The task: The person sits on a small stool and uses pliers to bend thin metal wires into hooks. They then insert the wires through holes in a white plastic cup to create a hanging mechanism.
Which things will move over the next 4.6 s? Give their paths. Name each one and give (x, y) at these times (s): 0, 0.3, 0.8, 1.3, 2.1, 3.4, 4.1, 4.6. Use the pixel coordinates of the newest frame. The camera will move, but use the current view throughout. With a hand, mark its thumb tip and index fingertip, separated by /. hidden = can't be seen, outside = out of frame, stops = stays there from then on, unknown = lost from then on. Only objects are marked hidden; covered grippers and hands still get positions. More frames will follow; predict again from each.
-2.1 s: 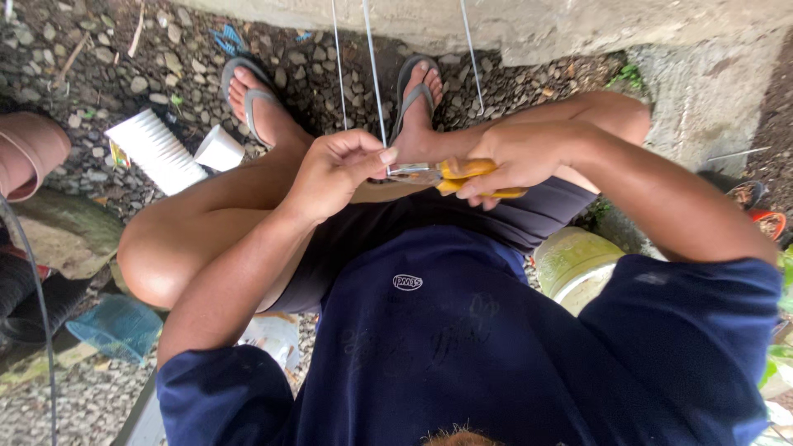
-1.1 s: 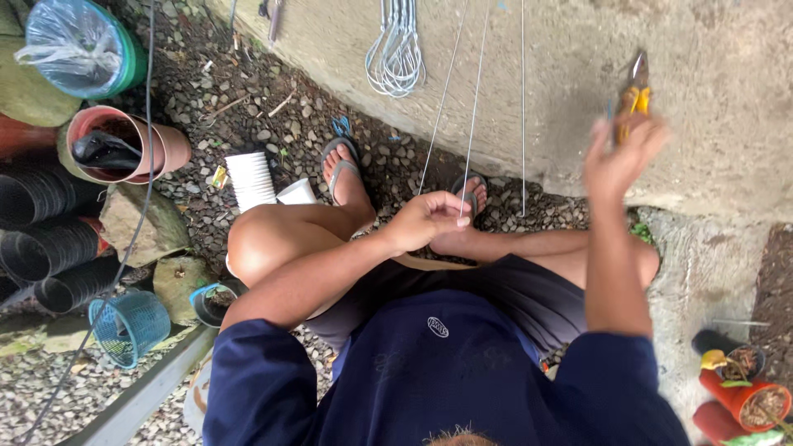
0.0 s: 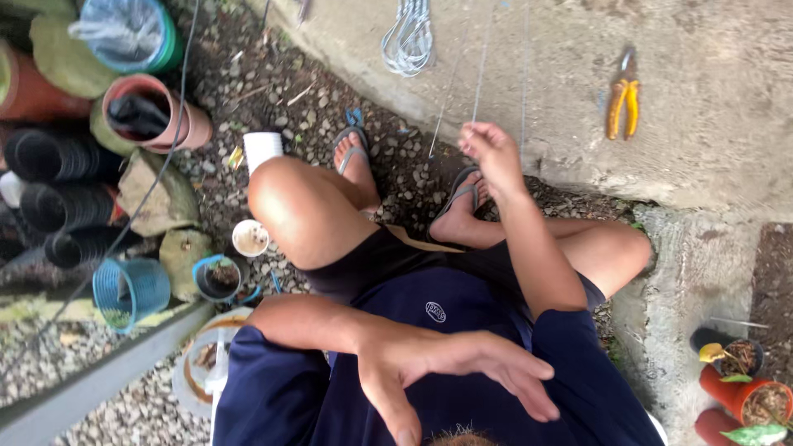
three-strand metal wire hanger: (481, 59) (467, 82) (462, 65) (470, 59) (488, 68) (519, 66) (527, 78) (523, 82)
white plastic cup: (318, 172) (318, 172) (318, 172) (318, 172) (255, 113) (387, 149) (473, 189) (481, 192)
left hand: (406, 440)/(521, 356) outside/(493, 383) (297, 207)/(303, 203) (313, 177)/(299, 159) (248, 120)/(247, 127) (434, 162)/(442, 143) (486, 159)/(493, 148) (494, 158)/(501, 149)
right hand: (467, 133)/(464, 129) (460, 124)/(458, 121) (452, 123)/(452, 120) (454, 127)/(453, 124) (473, 112)/(471, 112) (499, 138)/(500, 139) (508, 141)/(508, 137) (504, 150)/(509, 140)

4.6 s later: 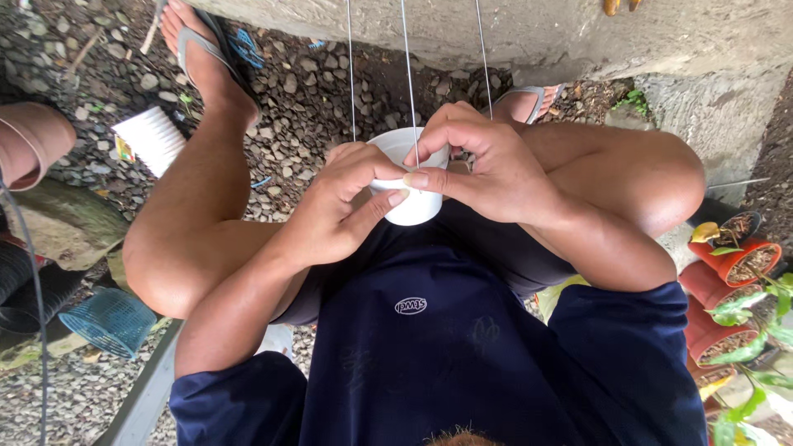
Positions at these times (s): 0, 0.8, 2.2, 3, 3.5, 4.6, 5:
three-strand metal wire hanger: (408, 64) (403, 72) (397, 115) (399, 111) (394, 109) (405, 103) (402, 92)
white plastic cup: (410, 183) (406, 189) (403, 232) (401, 232) (388, 232) (408, 227) (412, 226)
left hand: (401, 197)/(407, 184) (402, 204)/(406, 194) (405, 230)/(400, 216) (397, 225)/(394, 212) (393, 222)/(393, 211) (417, 196)/(420, 184) (416, 192)/(422, 186)
right hand: (412, 181)/(415, 163) (408, 192)/(412, 173) (405, 217)/(406, 196) (406, 219)/(407, 202) (403, 215)/(400, 194) (424, 207)/(417, 206) (420, 215)/(421, 207)

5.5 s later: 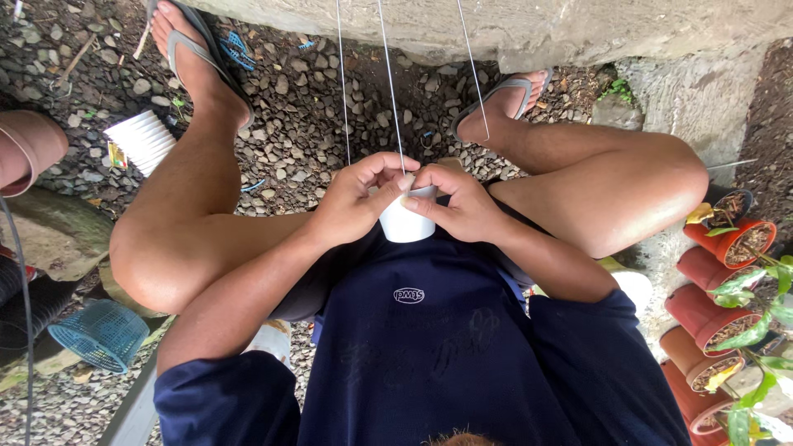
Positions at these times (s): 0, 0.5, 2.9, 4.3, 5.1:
yellow-handled pliers: hidden hidden (593, 38) (449, 204) (448, 213)
three-strand metal wire hanger: (389, 68) (398, 69) (384, 107) (389, 119) (391, 131)
white plastic cup: (406, 214) (408, 211) (393, 230) (396, 236) (398, 236)
left hand: (406, 183)/(413, 168) (403, 205)/(401, 185) (395, 221)/(396, 205) (398, 235)/(399, 217) (399, 225)/(393, 226)
right hand: (409, 204)/(411, 193) (412, 193)/(418, 191) (565, 72)/(571, 72) (460, 224)/(464, 213) (459, 228)/(463, 220)

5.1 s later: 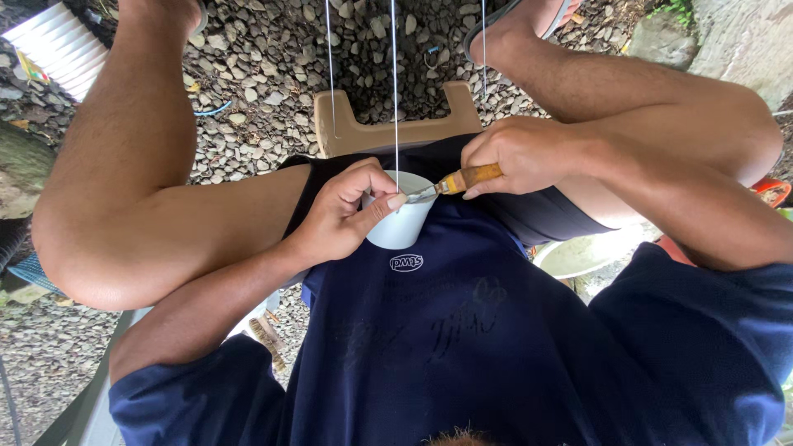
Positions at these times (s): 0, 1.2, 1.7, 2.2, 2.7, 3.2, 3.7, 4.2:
right hand: (470, 202)/(473, 190) (481, 202)/(463, 186) (479, 210)/(469, 192) (478, 214)/(460, 199) (478, 213)/(464, 197) (474, 213)/(472, 197) (474, 213)/(479, 192) (474, 215)/(480, 193)

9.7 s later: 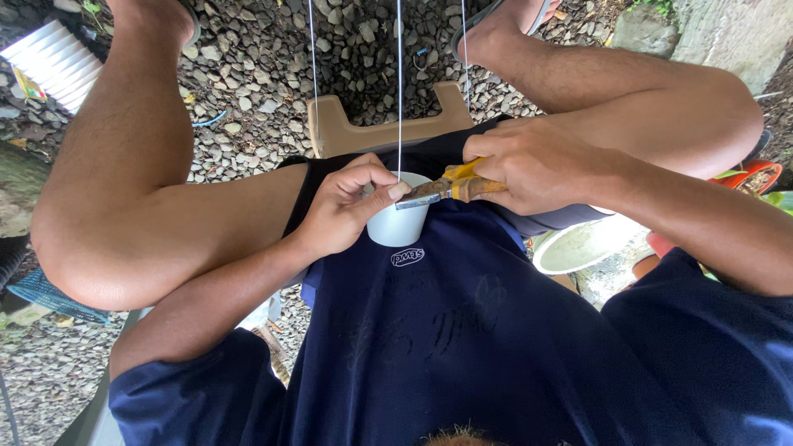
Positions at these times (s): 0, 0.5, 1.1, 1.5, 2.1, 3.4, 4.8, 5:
yellow-handled pliers: (456, 185) (455, 187) (454, 188) (455, 186) (454, 185) (457, 184) outside outside
three-strand metal wire hanger: (400, 77) (400, 77) (400, 77) (402, 79) (398, 74) (398, 72) outside outside
white plastic cup: (398, 212) (398, 214) (399, 214) (399, 213) (397, 211) (400, 211) (401, 199) (396, 195)
left hand: (399, 192)/(406, 193) (400, 193)/(405, 191) (400, 194)/(405, 193) (401, 191)/(405, 191) (399, 190)/(404, 190) (397, 186)/(405, 190) (395, 184)/(385, 175) (383, 178)/(360, 129)
right hand: (471, 205)/(479, 186) (475, 202)/(478, 182) (471, 209)/(474, 187) (472, 208)/(473, 187) (469, 208)/(472, 184) (470, 207)/(473, 187) outside outside

